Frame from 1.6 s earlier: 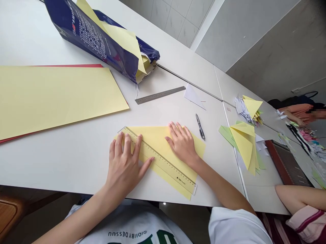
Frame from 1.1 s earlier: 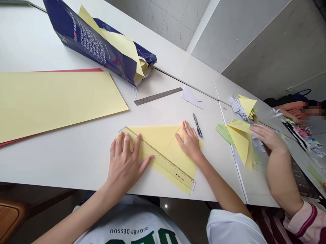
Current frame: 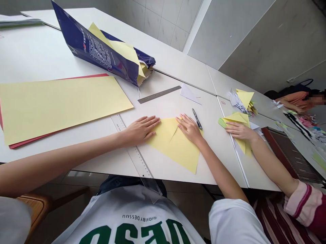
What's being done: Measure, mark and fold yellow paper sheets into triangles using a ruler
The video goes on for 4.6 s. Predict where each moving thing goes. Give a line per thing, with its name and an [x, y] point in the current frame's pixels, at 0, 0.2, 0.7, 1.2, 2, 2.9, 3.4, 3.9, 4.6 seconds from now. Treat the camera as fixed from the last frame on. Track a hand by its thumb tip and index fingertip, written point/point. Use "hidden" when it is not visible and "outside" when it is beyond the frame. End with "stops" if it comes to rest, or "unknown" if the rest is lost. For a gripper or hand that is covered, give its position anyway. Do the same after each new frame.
folded yellow paper sheet: [174, 142] [175, 142] [173, 140] [168, 141] [160, 143] [156, 143] [159, 139] [156, 138] [163, 143]
left hand: [156, 132]/[161, 121] [155, 133]/[160, 121] [154, 134]/[157, 120] [132, 140]/[131, 119] [157, 127]/[158, 124] [157, 129]/[157, 122] [153, 132]/[156, 117] [152, 159]/[161, 145] [146, 154]/[152, 148]
right hand: [178, 124]/[175, 118] [163, 129]/[162, 119] [173, 124]/[176, 115] [172, 126]/[178, 116] [184, 121]/[188, 116] [180, 116]/[183, 116] [185, 115]/[182, 115] [165, 136]/[166, 121] [155, 146]/[147, 136]

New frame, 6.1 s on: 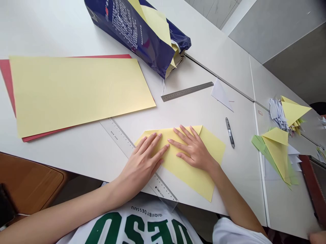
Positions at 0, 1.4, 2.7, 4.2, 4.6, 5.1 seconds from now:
left hand: [162, 160]/[171, 146] [165, 156]/[162, 136] [167, 158]/[161, 136] [170, 154]/[159, 129] [171, 155]/[161, 128] [171, 155]/[171, 132]
right hand: [176, 154]/[168, 140] [173, 153]/[171, 133] [177, 156]/[172, 137] unknown

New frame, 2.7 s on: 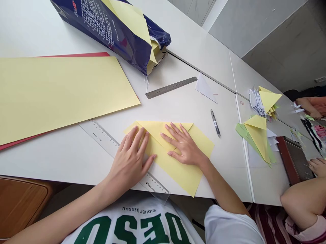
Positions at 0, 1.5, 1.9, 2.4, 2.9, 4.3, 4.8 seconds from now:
left hand: [156, 155]/[148, 134] [159, 151]/[145, 127] [160, 152]/[148, 127] [159, 152]/[157, 130] [153, 151]/[157, 131] [162, 137]/[156, 125] [157, 138]/[144, 127]

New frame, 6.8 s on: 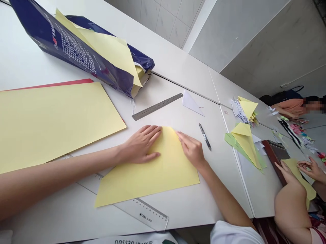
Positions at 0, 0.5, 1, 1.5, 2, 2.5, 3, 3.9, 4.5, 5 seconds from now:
left hand: [161, 154]/[163, 134] [161, 152]/[162, 134] [162, 151]/[162, 134] [163, 151]/[163, 134] [163, 151]/[166, 132] [165, 155]/[164, 130] [165, 153]/[165, 130] [167, 153]/[167, 131] [169, 154]/[167, 129] [172, 153]/[174, 135]
right hand: [181, 138]/[175, 133] [168, 155]/[163, 143] [172, 157]/[163, 143] [165, 161]/[164, 144] [166, 161]/[164, 145] [166, 161]/[163, 145] [166, 160]/[163, 145] [160, 144]/[164, 130] [180, 158]/[184, 144] [189, 167]/[194, 152]

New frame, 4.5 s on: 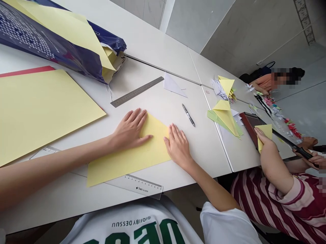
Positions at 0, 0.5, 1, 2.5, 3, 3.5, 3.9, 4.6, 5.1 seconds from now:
folded yellow paper sheet: [137, 150] [139, 149] [139, 146] [158, 103] [208, 125] [209, 122] stops
clear plastic ruler: [104, 175] [104, 175] [104, 175] [104, 175] [104, 175] [101, 184] [162, 141] [141, 138] [148, 142]
large yellow paper sheets: [43, 112] [43, 112] [43, 112] [43, 112] outside outside outside [119, 180] [123, 179]
left hand: [153, 136]/[148, 114] [156, 135]/[157, 119] [149, 117]/[149, 108] [141, 86]/[143, 74] [62, 144]/[60, 123] unknown
right hand: [165, 138]/[168, 126] [174, 144]/[178, 132] [174, 145]/[181, 133] [179, 132]/[174, 113] [201, 128]/[204, 117] [138, 206]/[123, 186] [188, 181]/[180, 163] [167, 152]/[160, 142] [174, 152]/[167, 144]

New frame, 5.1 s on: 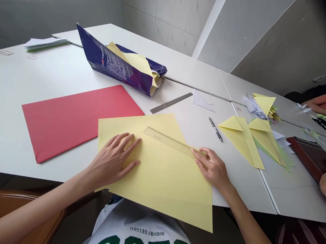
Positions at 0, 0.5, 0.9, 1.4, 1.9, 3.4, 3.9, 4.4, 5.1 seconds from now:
clear plastic ruler: [174, 144] [175, 141] [173, 136] [173, 135] [173, 135] [180, 136] stops
large yellow paper sheets: [155, 166] [155, 159] [155, 150] stops
left hand: [138, 161]/[141, 140] [142, 149]/[149, 131] stops
right hand: [198, 160]/[192, 150] [197, 158]/[191, 147] [197, 159]/[190, 147] [197, 158]/[192, 147] [198, 157]/[194, 146] [204, 152]/[208, 150] [204, 153]/[211, 151] stops

